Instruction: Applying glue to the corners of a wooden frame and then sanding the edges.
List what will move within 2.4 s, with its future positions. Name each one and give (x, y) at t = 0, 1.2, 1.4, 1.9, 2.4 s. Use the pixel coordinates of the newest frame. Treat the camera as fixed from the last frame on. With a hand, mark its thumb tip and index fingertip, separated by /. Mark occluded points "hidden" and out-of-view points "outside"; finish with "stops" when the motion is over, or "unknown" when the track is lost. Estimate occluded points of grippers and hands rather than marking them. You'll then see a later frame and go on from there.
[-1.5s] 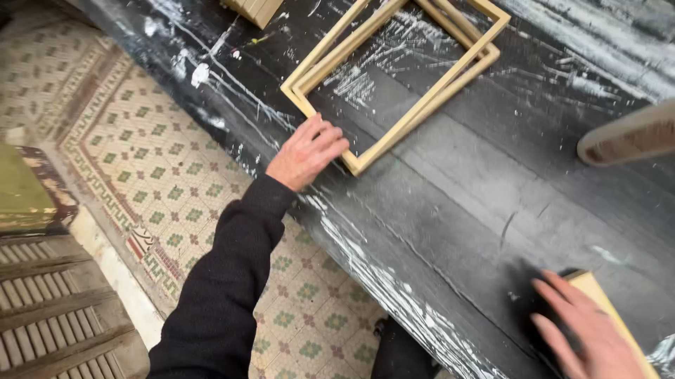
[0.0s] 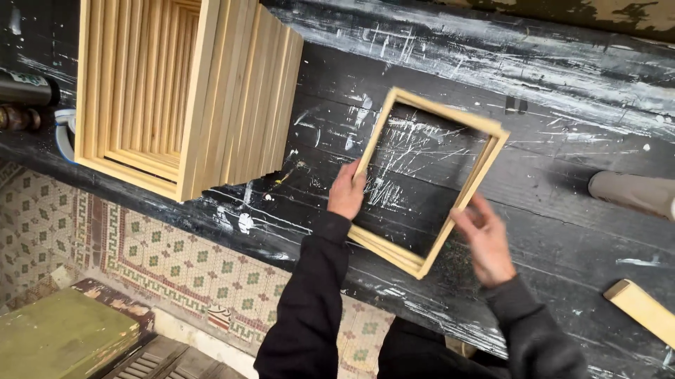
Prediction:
stacked pair of wooden frames: (424, 181) (436, 164) (428, 165) (401, 124) (386, 151)
left hand: (361, 173)/(359, 158) (350, 153)/(350, 135) (346, 155)/(350, 137) (333, 134)/(339, 122) (330, 154)/(312, 135)
right hand: (457, 210)/(465, 187) (464, 186)/(465, 172) (457, 180)/(470, 147) (436, 172)/(430, 163) (427, 188)/(428, 177)

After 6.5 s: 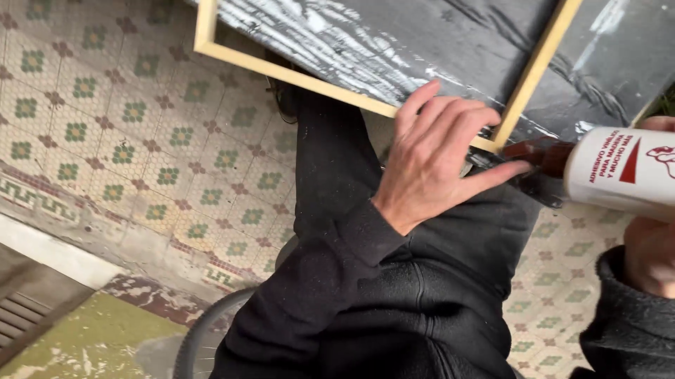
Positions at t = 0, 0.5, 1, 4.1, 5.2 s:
single light wooden frame: (390, 26) (396, 44) (435, 79) (473, 21) outside
white glue bottle with brown nozzle: hidden hidden (596, 149) outside outside
left hand: (521, 169)/(491, 120) (524, 164)/(507, 119) (503, 147)/(522, 103) (542, 174)/(516, 105) (533, 213)/(548, 146)

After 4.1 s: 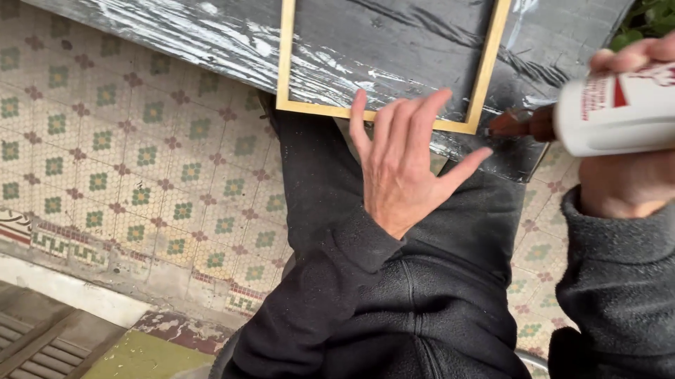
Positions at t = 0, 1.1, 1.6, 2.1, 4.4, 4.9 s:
single light wooden frame: (392, 26) (394, 8) outside outside outside outside
white glue bottle with brown nozzle: (617, 111) (660, 163) hidden hidden hidden outside
left hand: (483, 149)/(441, 91) (486, 188)/(482, 124) (484, 175)/(473, 106) (482, 175)/(469, 112) (502, 150)/(484, 79) (313, 95)/(307, 25)
right hand: outside/(635, 71) outside unknown

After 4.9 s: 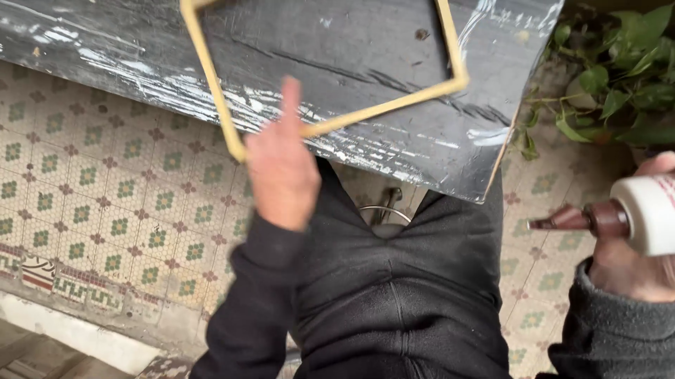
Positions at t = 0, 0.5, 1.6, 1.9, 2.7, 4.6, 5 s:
single light wooden frame: (322, 47) (324, 64) (328, 68) (317, 58) (332, 34) (350, 65) (391, 47)
white glue bottle with brown nozzle: (649, 214) (542, 111) (491, 146) (620, 190) (614, 211) (548, 167) (574, 189)
left hand: (293, 138)/(283, 86) (446, 150)/(404, 92) (414, 150)/(409, 109) (428, 167)/(429, 120) (436, 164)/(412, 113) (403, 178)/(378, 138) (413, 212)/(398, 151)
right hand: (673, 234)/(671, 191) (605, 140)/(569, 74) (490, 156)/(481, 102) (650, 168)/(629, 159) (645, 192)/(637, 174) (610, 147)/(571, 136) (607, 174)/(588, 156)

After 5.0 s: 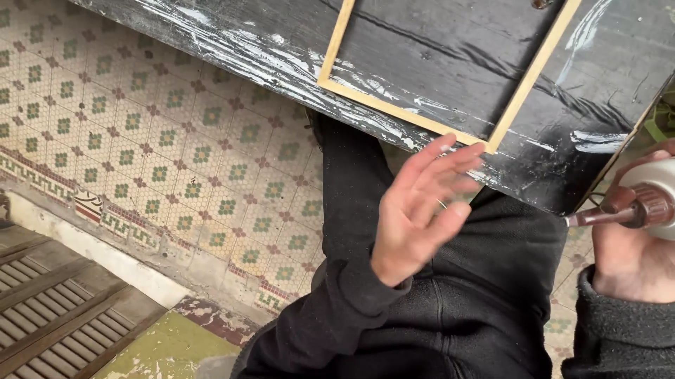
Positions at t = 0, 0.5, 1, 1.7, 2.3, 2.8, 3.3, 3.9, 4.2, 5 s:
single light wooden frame: (448, 37) (448, 37) (448, 37) (448, 37) (448, 37) (448, 37) (448, 37) (448, 37) (448, 37) outside
white glue bottle with brown nozzle: (654, 200) (644, 198) (638, 197) hidden hidden outside outside outside outside outside
left hand: (461, 215)/(449, 143) (495, 190)/(471, 128) (510, 223)/(500, 147) (487, 238)/(495, 159) (330, 161)/(392, 131) (492, 228)/(476, 160) (501, 234)/(485, 150) (539, 296)/(544, 218) (448, 212)/(439, 210) (423, 129)/(443, 103)

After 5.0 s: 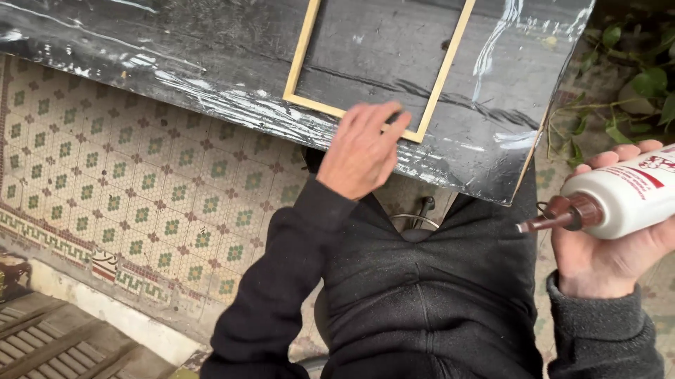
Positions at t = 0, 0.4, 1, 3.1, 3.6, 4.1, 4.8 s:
single light wooden frame: (382, 37) (311, 118) (214, 281) (180, 263) (185, 279) (151, 360) outside
white glue bottle with brown nozzle: (628, 194) (615, 159) (516, 168) hidden hidden hidden hidden
left hand: (390, 140)/(401, 116) (377, 236)/(379, 215) (375, 287)/(343, 258) (251, 243)/(226, 219) (282, 257)/(258, 238) (244, 310)/(212, 295) (278, 334)/(230, 299)
right hand: (664, 187)/(612, 167) (671, 165)/(613, 134) (552, 157)/(526, 105) unknown

